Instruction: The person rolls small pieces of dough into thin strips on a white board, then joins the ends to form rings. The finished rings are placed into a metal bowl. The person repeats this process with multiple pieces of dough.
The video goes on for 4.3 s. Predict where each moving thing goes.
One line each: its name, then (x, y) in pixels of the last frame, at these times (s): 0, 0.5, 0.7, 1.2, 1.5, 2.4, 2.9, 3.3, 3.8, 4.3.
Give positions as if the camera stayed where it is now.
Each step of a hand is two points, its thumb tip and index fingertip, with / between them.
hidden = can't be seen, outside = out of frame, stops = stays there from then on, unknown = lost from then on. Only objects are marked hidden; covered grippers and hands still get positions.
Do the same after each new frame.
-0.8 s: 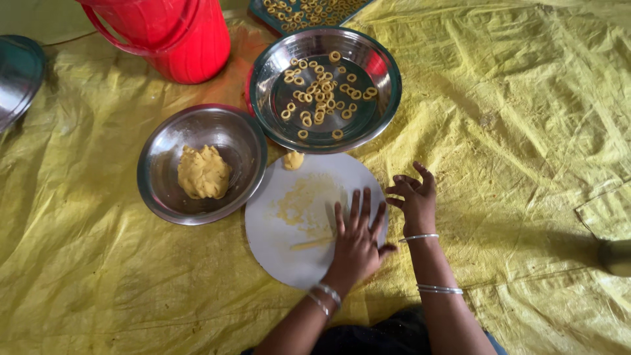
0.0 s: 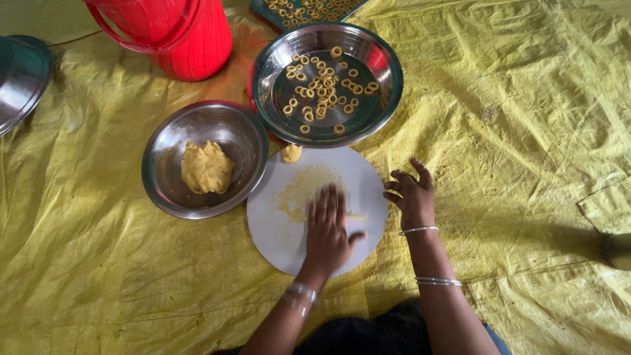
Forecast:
thin yellow dough strip: (337, 217) (329, 222) (326, 223) (334, 210) (330, 201) (331, 218) (329, 209) (330, 197) (332, 193) (330, 211)
left hand: (368, 232)/(340, 192) (372, 235)/(347, 195) (384, 194)/(356, 158) (389, 177)/(363, 144) (351, 172)/(323, 143) (348, 250)/(323, 211) (331, 238)/(312, 200) (335, 204)/(313, 179) (337, 199)/(315, 171) (374, 196)/(350, 158)
right hand: (399, 175)/(413, 161) (397, 177)/(410, 163) (404, 175)/(414, 162) (406, 174)/(416, 161) (409, 173)/(418, 162) (402, 174)/(410, 162) (405, 173)/(409, 161) (402, 176)/(407, 164) (396, 178)/(401, 165) (405, 175)/(407, 166)

